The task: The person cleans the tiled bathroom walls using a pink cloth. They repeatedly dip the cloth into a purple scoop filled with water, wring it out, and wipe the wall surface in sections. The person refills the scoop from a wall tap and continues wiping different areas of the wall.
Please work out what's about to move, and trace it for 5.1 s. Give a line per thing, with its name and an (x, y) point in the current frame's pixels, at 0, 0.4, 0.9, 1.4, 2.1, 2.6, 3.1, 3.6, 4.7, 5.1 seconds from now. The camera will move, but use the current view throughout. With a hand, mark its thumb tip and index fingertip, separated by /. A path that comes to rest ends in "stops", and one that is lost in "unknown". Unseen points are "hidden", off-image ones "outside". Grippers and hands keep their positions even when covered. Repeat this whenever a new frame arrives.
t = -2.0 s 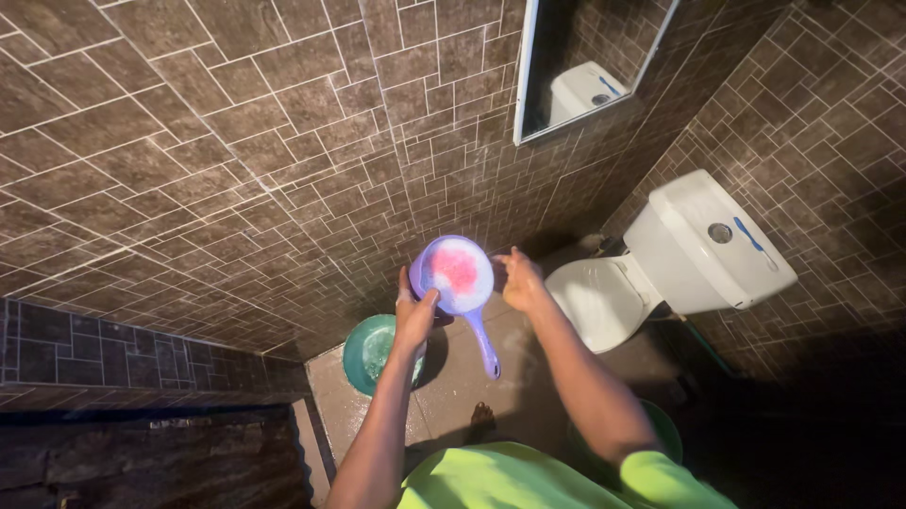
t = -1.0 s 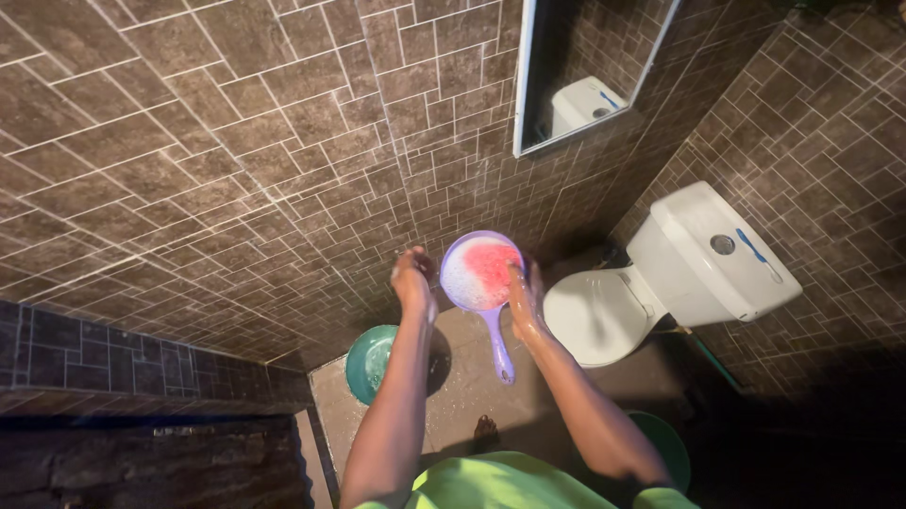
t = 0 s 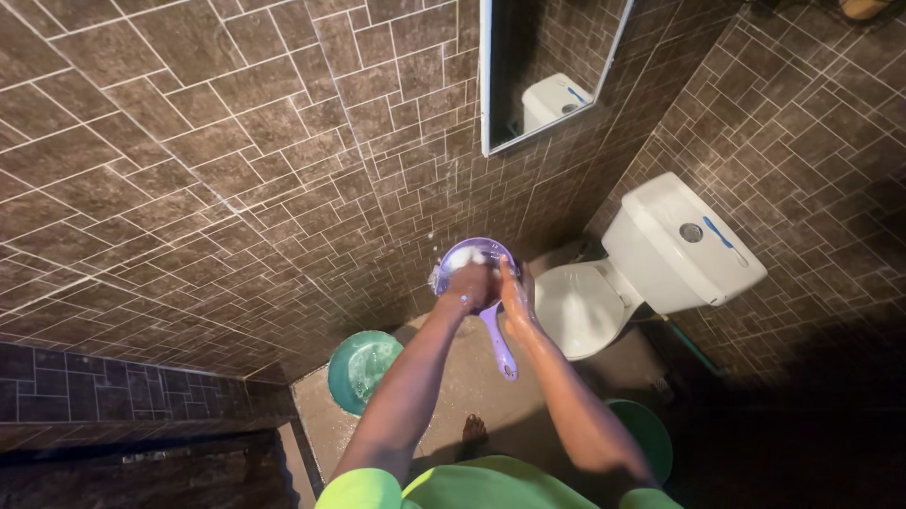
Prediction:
purple plastic scoop: (477, 279) (481, 283) (469, 273) (481, 268) (594, 246) (699, 212) (681, 196) stops
pink mesh cloth: (475, 253) (475, 245) (479, 284) (485, 271) (593, 260) (538, 239) (483, 281) (496, 252) (424, 283) (431, 269)
left hand: (500, 282)/(494, 268) (467, 227)/(480, 230) (473, 302)/(484, 267) (496, 270)/(498, 262) (609, 262)/(610, 253) (548, 226)/(544, 220) (476, 247)/(481, 269) (482, 261)/(476, 242) (408, 261)/(420, 278) (450, 262)/(451, 252)
right hand: (505, 258)/(509, 258) (503, 260)/(499, 255) (494, 257)/(494, 255) (509, 254)/(512, 253) (630, 227)/(622, 230) (723, 207)/(713, 208) (723, 226)/(720, 227) (487, 247)/(477, 250) (409, 275)/(412, 277) (434, 291)/(439, 233)

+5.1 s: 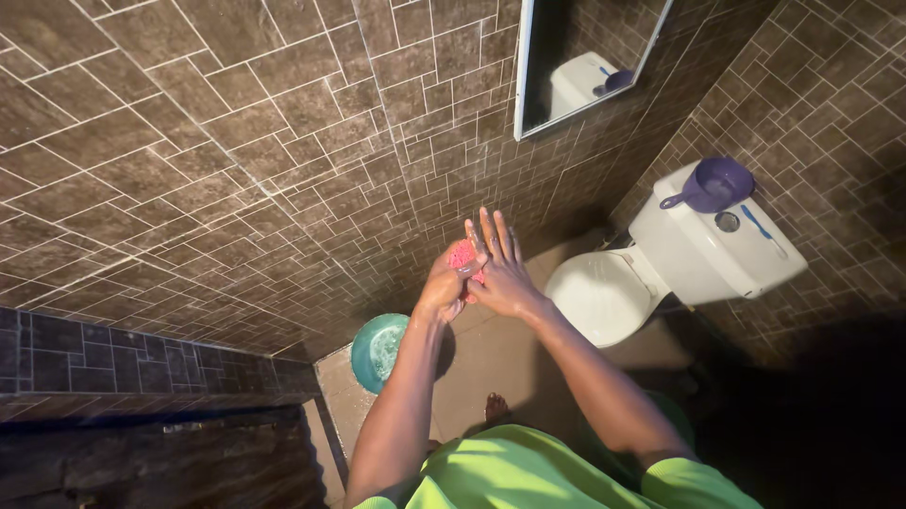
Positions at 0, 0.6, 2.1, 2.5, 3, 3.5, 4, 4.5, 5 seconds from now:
pink mesh cloth: (463, 259) (481, 243) (413, 258) (382, 263) (428, 274) (448, 260) (440, 262) (446, 274) (458, 282)
left hand: (483, 253)/(484, 242) (493, 236)/(493, 254) (381, 270)/(370, 251) (358, 259)/(357, 244) (393, 274)/(390, 263) (446, 269)/(433, 246) (421, 252)/(431, 250) (400, 278)/(389, 272) (413, 300)/(406, 293)
right hand: (464, 281)/(472, 223) (499, 236)/(481, 238) (458, 228)/(448, 220) (509, 262)/(512, 254) (448, 245)/(447, 243) (448, 245)/(444, 236) (481, 265)/(450, 269) (456, 269)/(446, 267) (488, 264)/(472, 259)

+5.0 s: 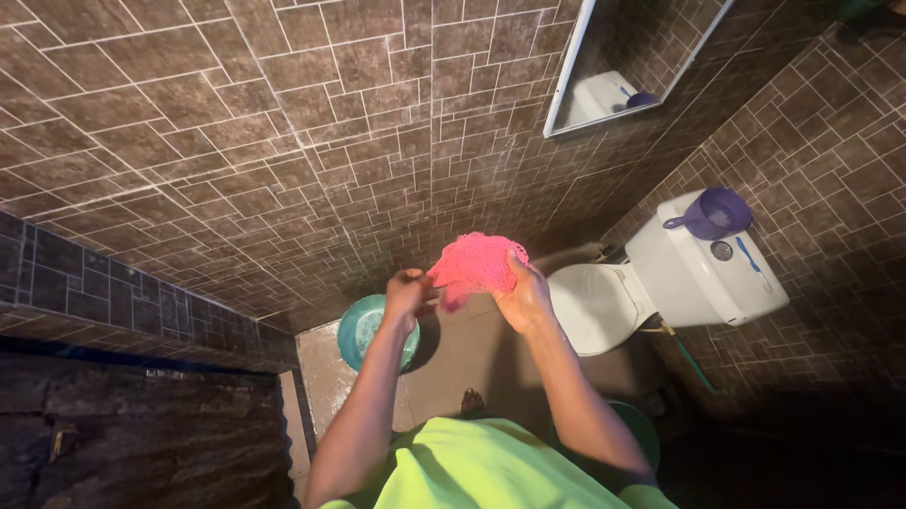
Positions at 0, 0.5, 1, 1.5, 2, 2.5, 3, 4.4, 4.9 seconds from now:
pink mesh cloth: (476, 266) (477, 265) (464, 253) (453, 260) (454, 256) (377, 280) outside outside outside
left hand: (426, 278)/(419, 271) (470, 259)/(474, 253) (449, 240)/(460, 245) (439, 245)/(450, 238) (424, 262)/(399, 247) (358, 268)/(366, 254) outside outside outside
right hand: (513, 250)/(497, 244) (498, 253)/(496, 240) (494, 251)/(481, 242) (488, 244)/(491, 235) (472, 241)/(466, 233) (386, 271)/(389, 238) (305, 257)/(305, 248) outside outside

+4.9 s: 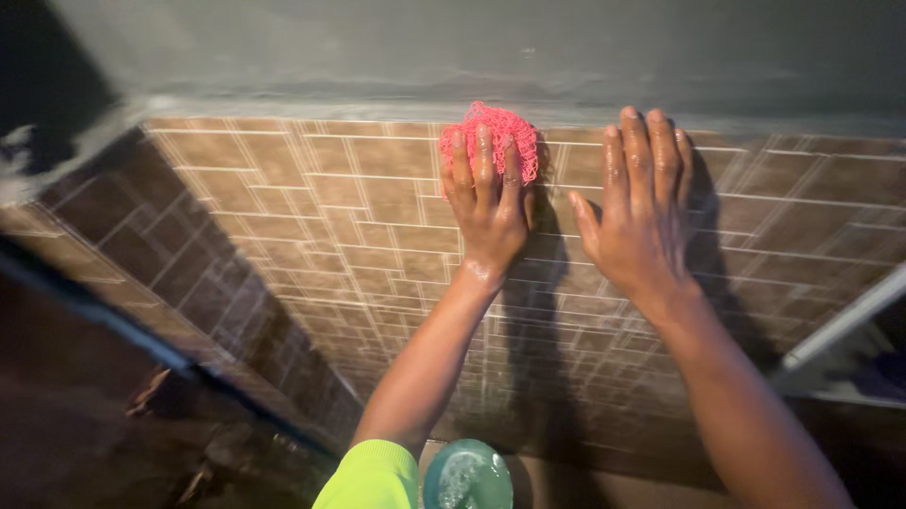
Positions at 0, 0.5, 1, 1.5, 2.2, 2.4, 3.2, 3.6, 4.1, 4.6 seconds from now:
pink mesh cloth: (490, 146) (656, 150) (826, 158) (863, 197) (765, 213) (736, 213) (590, 209) (500, 198) (417, 204) (334, 203)
left hand: (528, 180)/(510, 138) (682, 186)/(686, 144) (828, 214)/(854, 184) (840, 258)/(888, 230) (745, 270)/(768, 257) (704, 270)/(718, 260) (572, 252)/(594, 247) (484, 238)/(510, 236) (414, 242)/(432, 226) (337, 241)/(357, 227)
right hand: (571, 198)/(612, 130) (714, 221)/(777, 165) (847, 267)/outside (859, 300)/outside (765, 291)/(814, 250) (742, 285)/(791, 246) (631, 267)/(661, 227) (524, 259)/(542, 216) (428, 263)/(438, 218) (374, 262)/(376, 215)

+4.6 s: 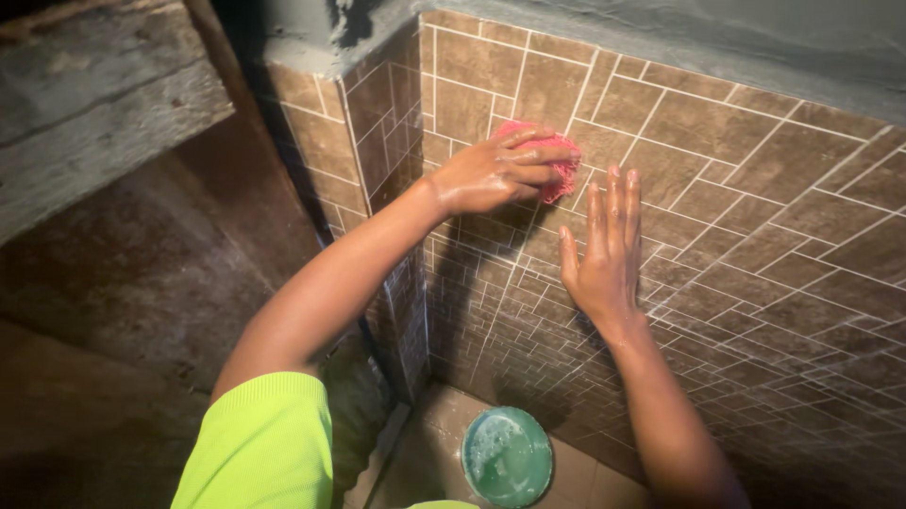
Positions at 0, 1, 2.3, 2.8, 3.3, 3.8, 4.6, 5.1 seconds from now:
pink mesh cloth: (538, 160) (456, 136) (560, 190) (626, 209) (726, 240) (890, 308) outside outside
left hand: (529, 199)/(551, 190) (463, 168)/(465, 129) (587, 207)/(562, 175) (657, 229)/(632, 196) (756, 268)/(741, 229) outside outside outside
right hand: (565, 230)/(593, 185) (546, 260)/(563, 210) (638, 297)/(657, 248) (695, 305)/(721, 258) (802, 339)/(830, 301) outside outside outside

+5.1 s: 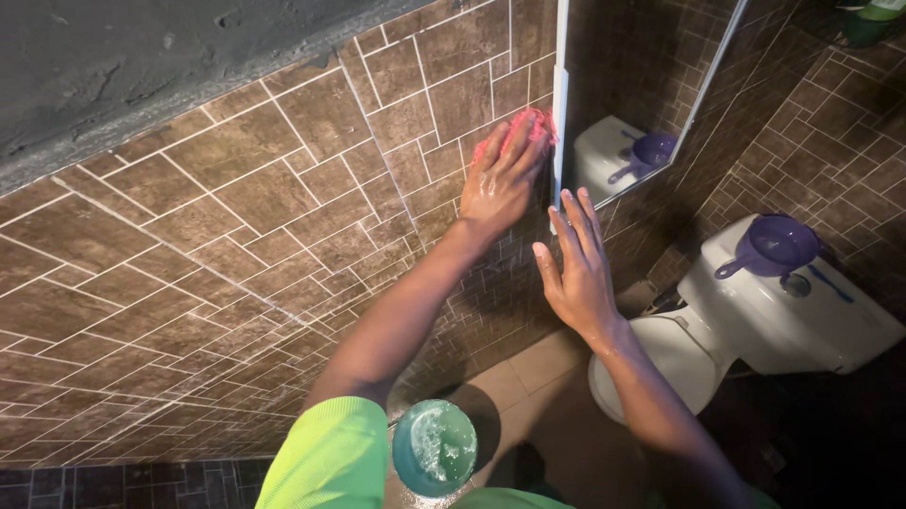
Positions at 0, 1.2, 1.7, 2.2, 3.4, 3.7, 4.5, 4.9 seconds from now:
pink mesh cloth: (520, 139) (404, 214) (336, 260) (267, 305) (4, 402) (13, 405) (109, 403) (211, 356)
left hand: (526, 177)/(546, 139) (403, 255)/(408, 238) (343, 293)/(357, 273) (259, 343)/(281, 323) (58, 409)/(24, 394) (73, 406)/(13, 398) (146, 378)/(94, 401) (246, 331)/(202, 355)
right hand: (538, 247)/(551, 208) (421, 286)/(432, 251) (355, 318)/(359, 280) (296, 355)/(291, 316) (184, 442)/(173, 400) (199, 432)/(185, 391) (315, 342)/(304, 308) (349, 323)/(336, 290)

